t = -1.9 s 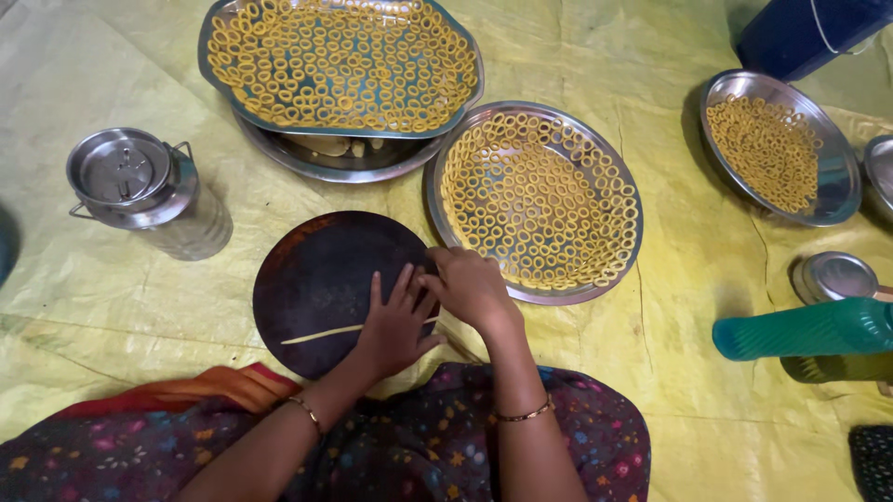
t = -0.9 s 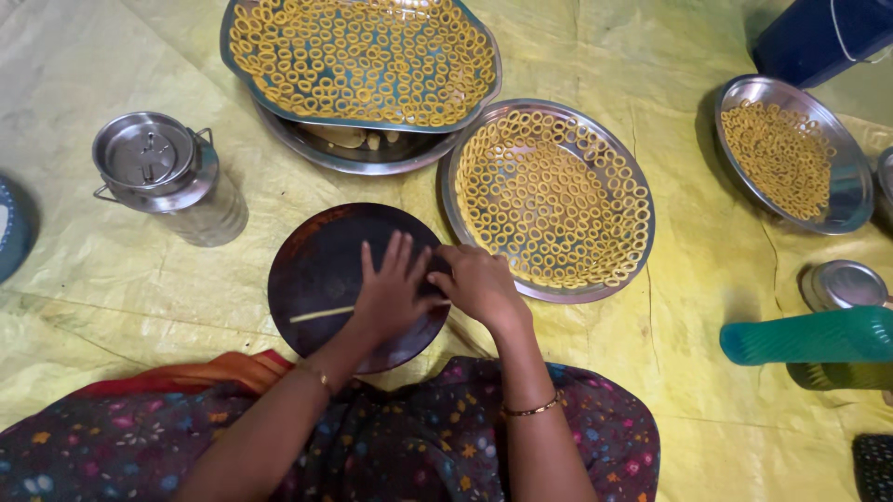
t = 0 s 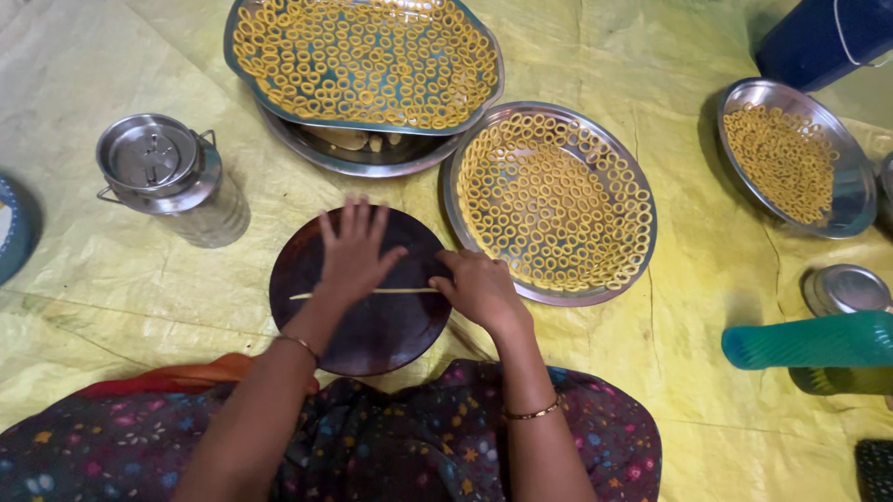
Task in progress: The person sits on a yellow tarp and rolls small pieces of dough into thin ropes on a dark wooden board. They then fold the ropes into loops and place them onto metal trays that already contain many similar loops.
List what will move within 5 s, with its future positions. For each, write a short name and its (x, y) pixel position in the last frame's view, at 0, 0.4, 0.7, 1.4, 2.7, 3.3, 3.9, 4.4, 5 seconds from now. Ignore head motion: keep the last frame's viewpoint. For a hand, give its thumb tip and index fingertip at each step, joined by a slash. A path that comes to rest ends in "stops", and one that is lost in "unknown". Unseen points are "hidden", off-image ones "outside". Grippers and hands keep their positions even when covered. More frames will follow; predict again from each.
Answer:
thin dough rope: (374, 291) (383, 324) (377, 301) (370, 325) (367, 271) (375, 299) (360, 282) stops
left hand: (404, 250)/(383, 203) (401, 342)/(393, 286) (390, 284)/(373, 234) (362, 340)/(349, 283) (380, 243)/(358, 200) (380, 285)/(355, 234) (287, 291)/(259, 286) (305, 300)/(276, 280) (303, 294)/(291, 271)
right hand: (432, 283)/(440, 258) (429, 282)/(437, 258) (429, 284)/(438, 263) (423, 282)/(434, 262) (432, 268)/(441, 261) (428, 272)/(438, 254) (434, 274)/(445, 250) (427, 289)/(437, 268) (425, 295)/(439, 276)

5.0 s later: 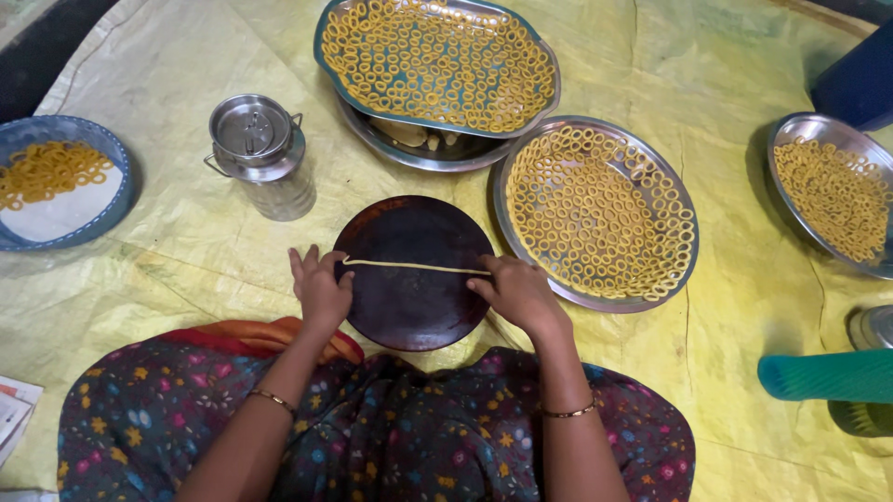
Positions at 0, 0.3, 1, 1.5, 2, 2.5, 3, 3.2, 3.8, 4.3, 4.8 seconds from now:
left hand: (351, 277)/(343, 255) (366, 282)/(342, 251) (381, 304)/(350, 255) (384, 311)/(355, 259) (406, 275)/(393, 224) (403, 260)/(390, 211) (406, 311)/(407, 257) (407, 308)/(408, 253) (446, 249)/(436, 205) (455, 317)/(449, 264) (491, 253)/(465, 208)
right hand: (470, 283)/(483, 268) (468, 283)/(478, 264) (467, 282)/(478, 266) (468, 282)/(480, 267) (470, 280)/(480, 258) (476, 276)/(486, 255) (476, 272)/(487, 251) (475, 272)/(486, 251) (479, 270)/(489, 251) (478, 272)/(490, 249) (501, 259)/(513, 243)

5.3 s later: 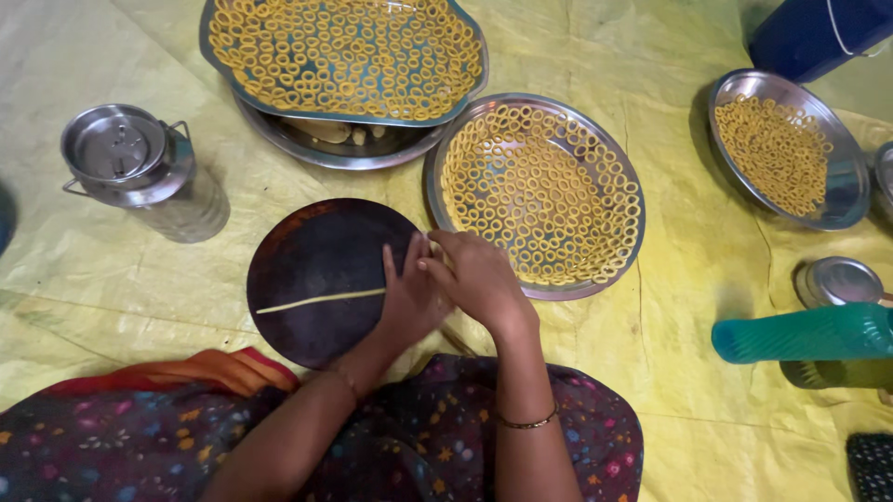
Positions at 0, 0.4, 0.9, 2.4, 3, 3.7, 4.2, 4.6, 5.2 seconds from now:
thin dough rope: (346, 294) (342, 263) (349, 293) (350, 275) (352, 272) (354, 270) (342, 272) stops
left hand: (456, 298)/(436, 246) (446, 233)/(425, 184) (472, 312)/(474, 259) (278, 299)/(275, 269) (277, 285)/(277, 269) (283, 277)/(281, 266) (261, 282)/(256, 270) (251, 261)/(236, 247) (445, 237)/(426, 189)
right hand: (423, 262)/(434, 234) (431, 256)/(438, 240) (435, 247)/(444, 220) (431, 236)/(442, 220) (424, 249)/(436, 232) (419, 254)/(432, 224) (419, 256)/(431, 229) (433, 243)/(447, 214) (451, 222)/(460, 202)

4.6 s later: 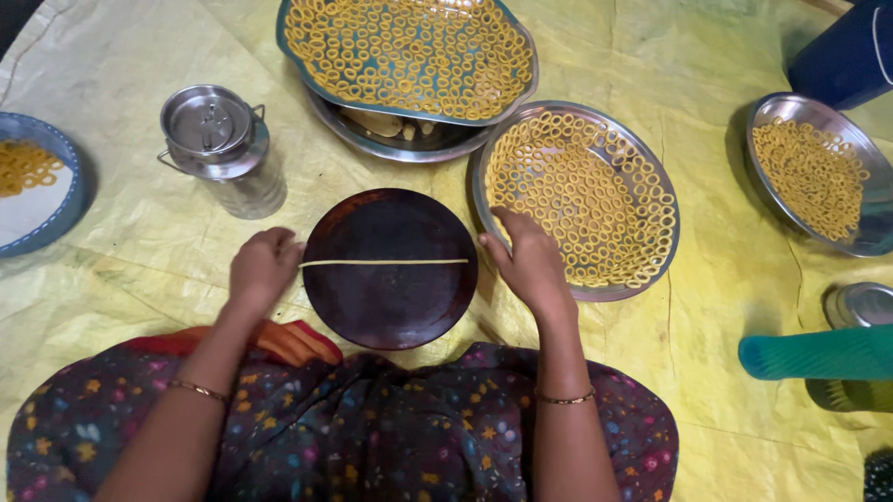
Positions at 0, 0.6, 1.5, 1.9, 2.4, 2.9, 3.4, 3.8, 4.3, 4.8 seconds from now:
thin dough rope: (384, 262) (378, 269) (379, 268) (384, 288) (384, 277) (380, 270) (383, 294) (386, 290) (382, 290) (388, 285)
left hand: (304, 247)/(290, 233) (483, 236)/(468, 189) (481, 234)/(465, 194) (490, 290)/(481, 241) (482, 280)/(469, 228) (470, 241)/(448, 198) (442, 323)/(428, 269) (371, 268)/(367, 262) (349, 258)/(332, 239) (405, 283)/(404, 260)
right hand: (484, 236)/(498, 210) (502, 218)/(511, 200) (499, 217)/(511, 197) (493, 223)/(503, 200) (493, 225)/(505, 203) (489, 229)/(500, 209) (480, 241)/(492, 220) (466, 281)/(467, 279) (466, 299)/(466, 285) (460, 275)/(456, 268)

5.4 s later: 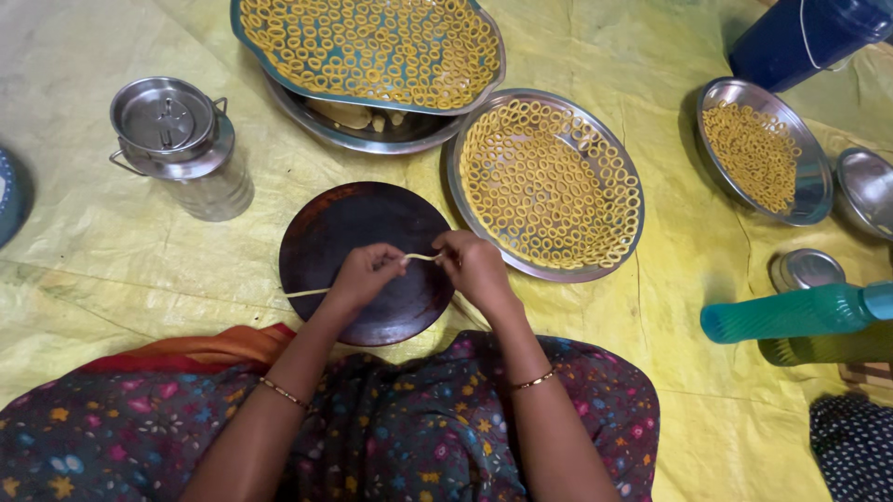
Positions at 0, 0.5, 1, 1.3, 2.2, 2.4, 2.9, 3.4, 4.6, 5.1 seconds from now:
thin dough rope: (366, 273) (352, 281) (351, 283) (350, 283) (350, 283) (370, 282) stops
small dough ring: hidden hidden hidden (404, 258) (416, 263) (420, 258) (416, 262) (413, 263) (402, 263) (384, 258)
left hand: (405, 263)/(405, 263) (403, 255)/(407, 254) (407, 259)/(411, 259) (398, 254)/(404, 257) (399, 263)/(400, 266) (396, 265)/(386, 242) (411, 262)/(410, 253) (401, 258)/(409, 265) (392, 261)/(398, 266) (373, 259)/(380, 260)
right hand: (444, 257)/(438, 244) (418, 261)/(417, 243) (414, 259)/(423, 237) (421, 251)/(421, 240) (420, 264)/(421, 256) (425, 257)/(426, 237) (430, 243)/(420, 232) (422, 261)/(419, 236) (426, 258)/(426, 242) (385, 372)/(384, 364)

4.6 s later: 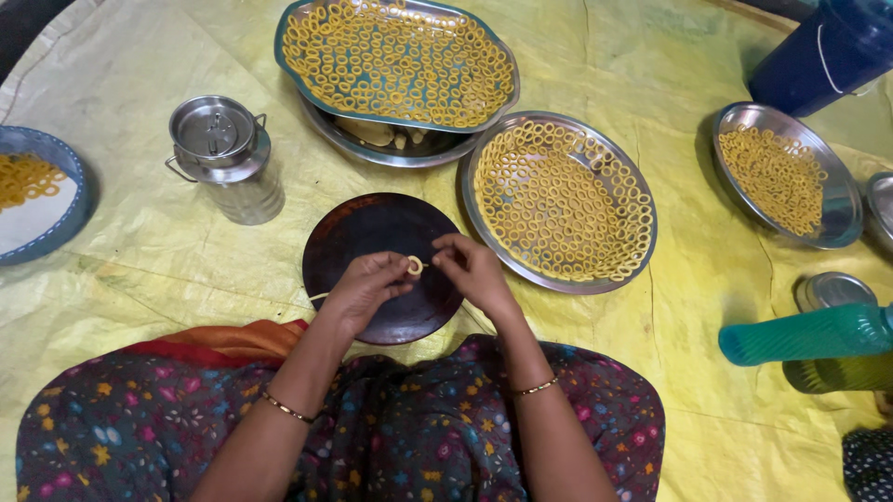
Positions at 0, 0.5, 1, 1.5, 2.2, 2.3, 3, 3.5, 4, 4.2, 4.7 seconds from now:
small dough ring: (413, 265) (396, 259) (391, 264) (380, 274) (382, 268) (380, 260) (385, 259) hidden hidden hidden hidden
left hand: (404, 263)/(410, 267) (386, 259)/(393, 261) (375, 262)/(386, 266) (374, 268)/(379, 273) (377, 258)/(380, 271) (369, 252)/(378, 262) (377, 254)/(382, 261) (461, 259)/(466, 259) (575, 276)/(570, 273) (603, 270)/(601, 267) (617, 276)/(614, 269)
right hand: (435, 260)/(437, 246) (397, 372)/(396, 365) (395, 403)/(396, 398) (392, 402)/(388, 398) (388, 397)/(370, 388) (381, 385)/(379, 378) (446, 298)/(444, 277) (458, 256)/(463, 234) (460, 244)/(465, 218) (475, 238)/(481, 206) (487, 237)/(496, 212)

